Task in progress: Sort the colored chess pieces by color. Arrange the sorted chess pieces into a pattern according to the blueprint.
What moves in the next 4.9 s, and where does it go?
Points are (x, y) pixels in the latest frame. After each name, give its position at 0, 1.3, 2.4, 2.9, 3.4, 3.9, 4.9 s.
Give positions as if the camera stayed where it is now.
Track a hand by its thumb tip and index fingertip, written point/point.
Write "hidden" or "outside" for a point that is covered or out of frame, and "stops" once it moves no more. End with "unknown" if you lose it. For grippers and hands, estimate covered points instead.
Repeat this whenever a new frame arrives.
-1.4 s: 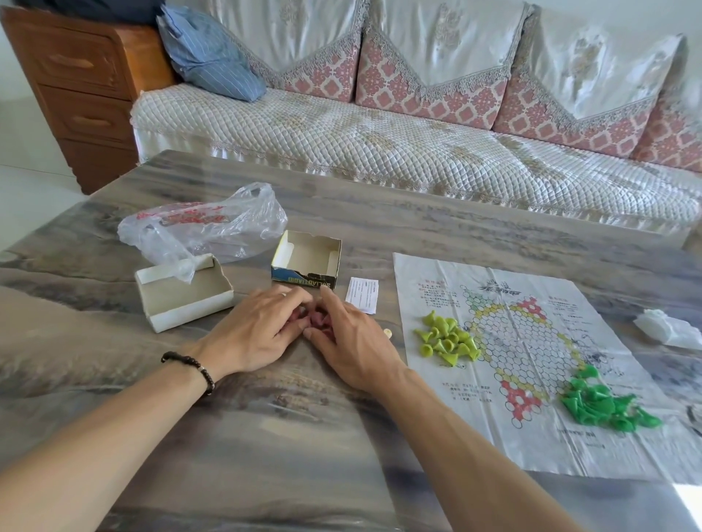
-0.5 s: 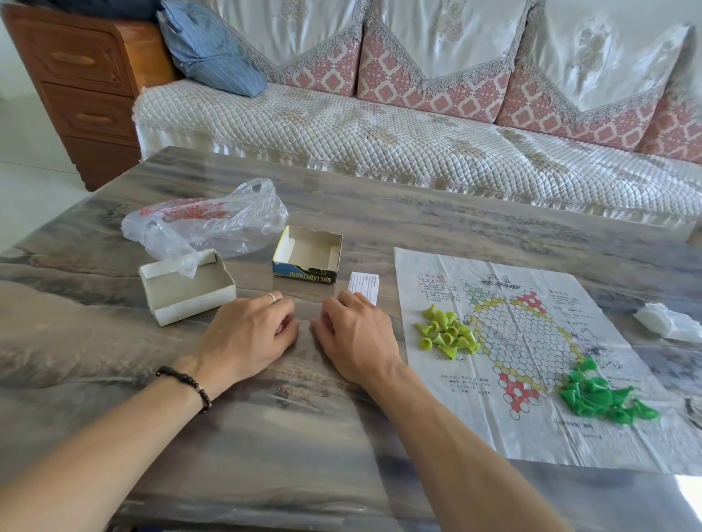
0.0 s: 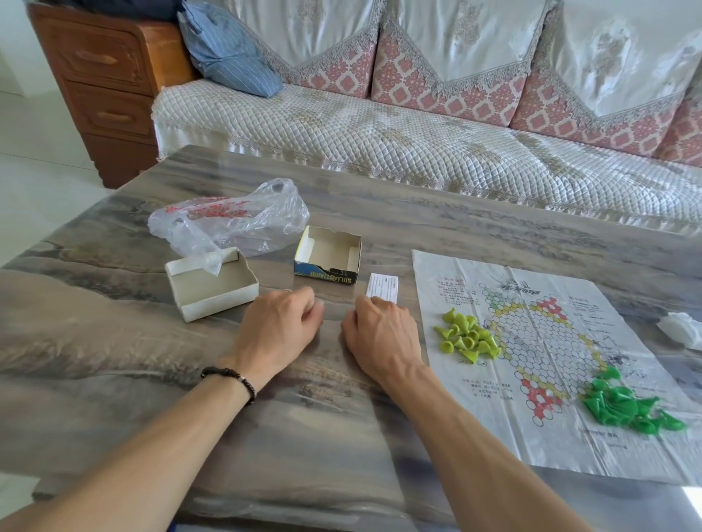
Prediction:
bunch of pink cone pieces: hidden (588, 296) (560, 303) (553, 303) stops
green cone piece: hidden (609, 371) (609, 371) (609, 371) (609, 371) (624, 357) (606, 373)
left hand: (318, 303)/(295, 319) (558, 259)/(546, 276) (567, 254)/(565, 265) (587, 274)/(566, 264) (578, 381)/(562, 352) (579, 403)/(554, 373) (591, 402)/(566, 361)
right hand: (355, 310)/(366, 323) (592, 273)/(602, 283) (610, 262)/(568, 267) (636, 273)/(593, 276) (627, 356)/(613, 351) (633, 356)/(612, 349) (616, 362)/(595, 363)

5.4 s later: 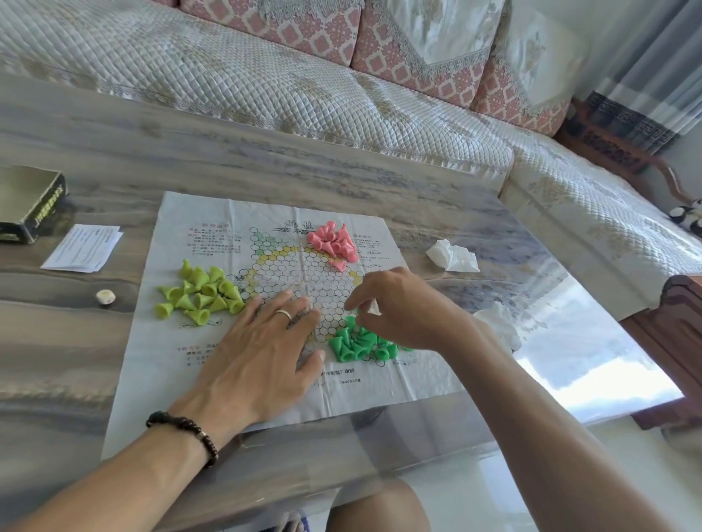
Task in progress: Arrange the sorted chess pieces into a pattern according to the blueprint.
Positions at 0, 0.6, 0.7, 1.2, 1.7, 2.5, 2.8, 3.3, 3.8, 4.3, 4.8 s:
green cone piece: hidden (364, 285) (367, 279) (361, 314) hidden hidden (314, 351) stops
green cone piece: hidden hidden hidden hidden hidden hidden (376, 291) (355, 295) hidden hidden hidden
green cone piece: hidden hidden hidden hidden hidden hidden hidden hidden hidden (331, 346) (355, 308)
left hand: (322, 346)/(321, 301) (323, 344)/(321, 297) (322, 343)/(321, 297) (319, 361)/(317, 300) (318, 362)/(314, 308) (300, 383)/(292, 349) (301, 383)/(294, 342) (293, 384)/(298, 326) (297, 379)/(301, 322) (294, 383)/(298, 338) (295, 384)/(298, 328)
right hand: (360, 308)/(341, 304) (369, 283)/(354, 265) (375, 278)/(352, 259) (383, 288)/(366, 290) (353, 302)/(345, 302) (355, 308)/(346, 308) (372, 296)/(373, 284) (360, 295)/(355, 289) (345, 315)/(333, 311) (321, 351)/(324, 331) (347, 308)/(349, 289)

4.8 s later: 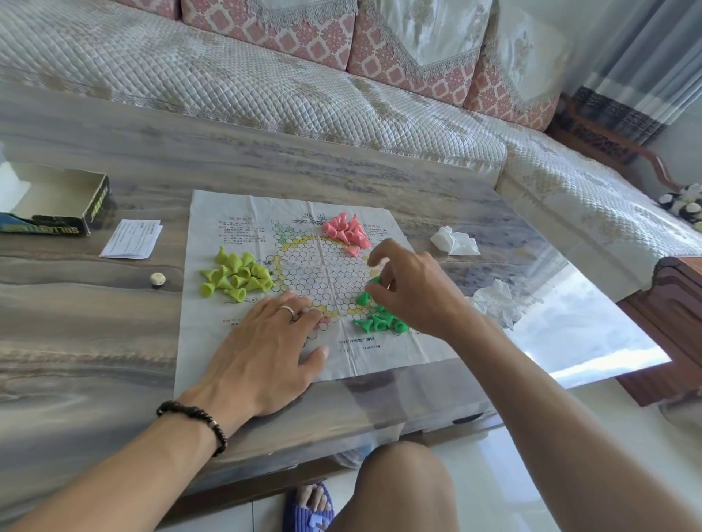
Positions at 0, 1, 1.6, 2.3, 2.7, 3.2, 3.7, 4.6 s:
green cone piece: hidden hidden hidden (374, 322) (362, 315) (346, 307) (343, 313) (343, 313)
right hand: (367, 282)/(368, 266) (371, 276)/(360, 285) (350, 293)/(342, 288) (361, 323)/(354, 320) (373, 282)/(363, 278) (354, 298)/(349, 299) (382, 285)/(375, 288) (392, 316)/(376, 318)

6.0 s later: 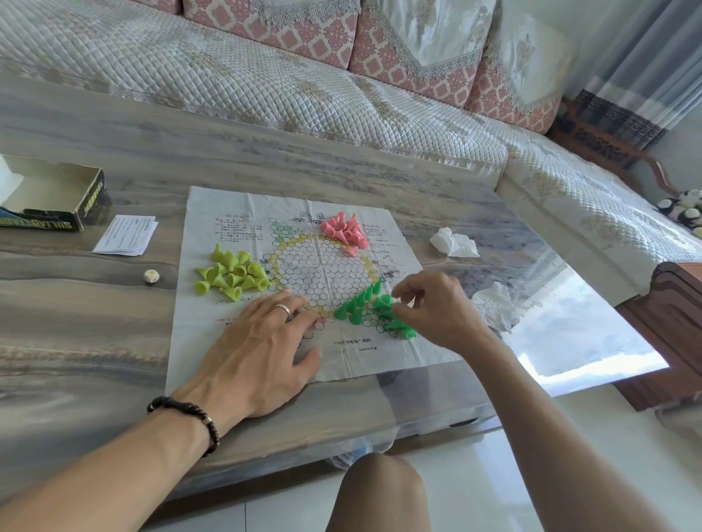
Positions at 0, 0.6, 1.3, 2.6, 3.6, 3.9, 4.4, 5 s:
green cone piece: hidden (396, 302) (370, 313) stops
green cone piece: hidden hidden hidden (407, 310) (373, 304) stops
green cone piece: hidden hidden hidden hidden hidden (409, 301) (396, 300) (381, 299)
right hand: (397, 303)/(392, 295) (387, 300)/(389, 298) (384, 303)/(378, 307) (394, 311)/(386, 314) (376, 297)/(373, 295) (391, 300)/(391, 297) (406, 294)/(395, 295) (388, 291)/(384, 289)

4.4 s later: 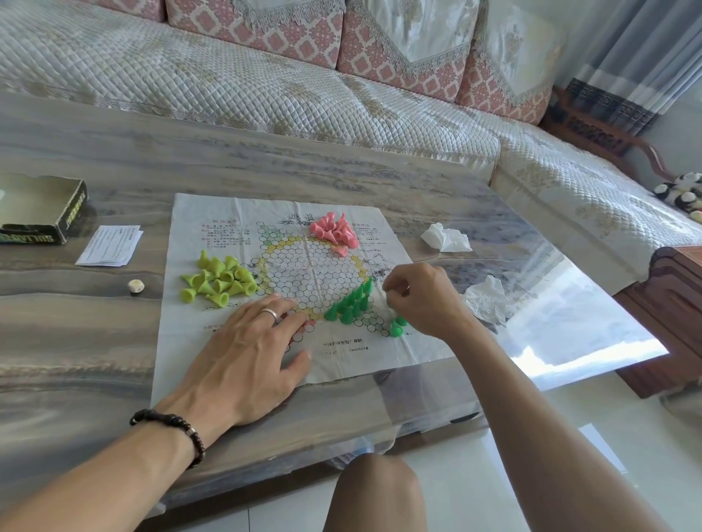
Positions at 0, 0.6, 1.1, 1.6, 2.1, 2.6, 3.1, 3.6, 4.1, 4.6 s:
green cone piece: (386, 299) (371, 298) stops
green cone piece: (396, 329) (396, 329) (386, 326) (375, 323) (364, 320) stops
green cone piece: hidden hidden hidden hidden hidden hidden (406, 310) (382, 315) (376, 319) (369, 317)
left hand: (312, 347)/(306, 312) (312, 347)/(306, 309) (311, 348)/(307, 310) (311, 348)/(306, 310) (310, 349)/(305, 313) (313, 352)/(306, 308) (314, 352)/(309, 305) (316, 353)/(309, 304) (316, 362)/(304, 323) (312, 370)/(300, 331)
right hand: (397, 292)/(385, 294) (378, 290)/(374, 288) (392, 322)/(395, 317) (402, 320)/(388, 324) (371, 313)/(372, 314) (361, 320)/(363, 317) (404, 320)/(406, 303) (387, 309)/(383, 310) (386, 323)/(380, 320) (409, 296)/(402, 293)

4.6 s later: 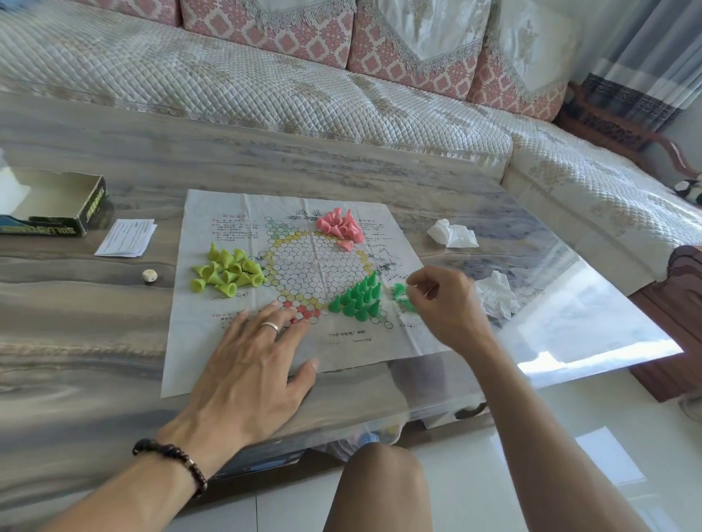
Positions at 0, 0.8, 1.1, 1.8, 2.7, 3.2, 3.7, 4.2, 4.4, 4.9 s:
green cone piece: (398, 290) (412, 266) (403, 271) (383, 301) stops
green cone piece: hidden (407, 304) (407, 304) hidden (419, 295) (389, 314) stops
green cone piece: hidden hidden hidden hidden hidden hidden (404, 293) (404, 297) (405, 303) (406, 309)
right hand: (412, 289)/(405, 286) (404, 272)/(402, 266) (405, 275)/(404, 270) (397, 304)/(388, 297) (420, 298)/(405, 291) (393, 309)/(388, 307) (422, 293)/(410, 289) (416, 304)/(402, 284) (415, 304)/(408, 297) (407, 312)/(405, 308)

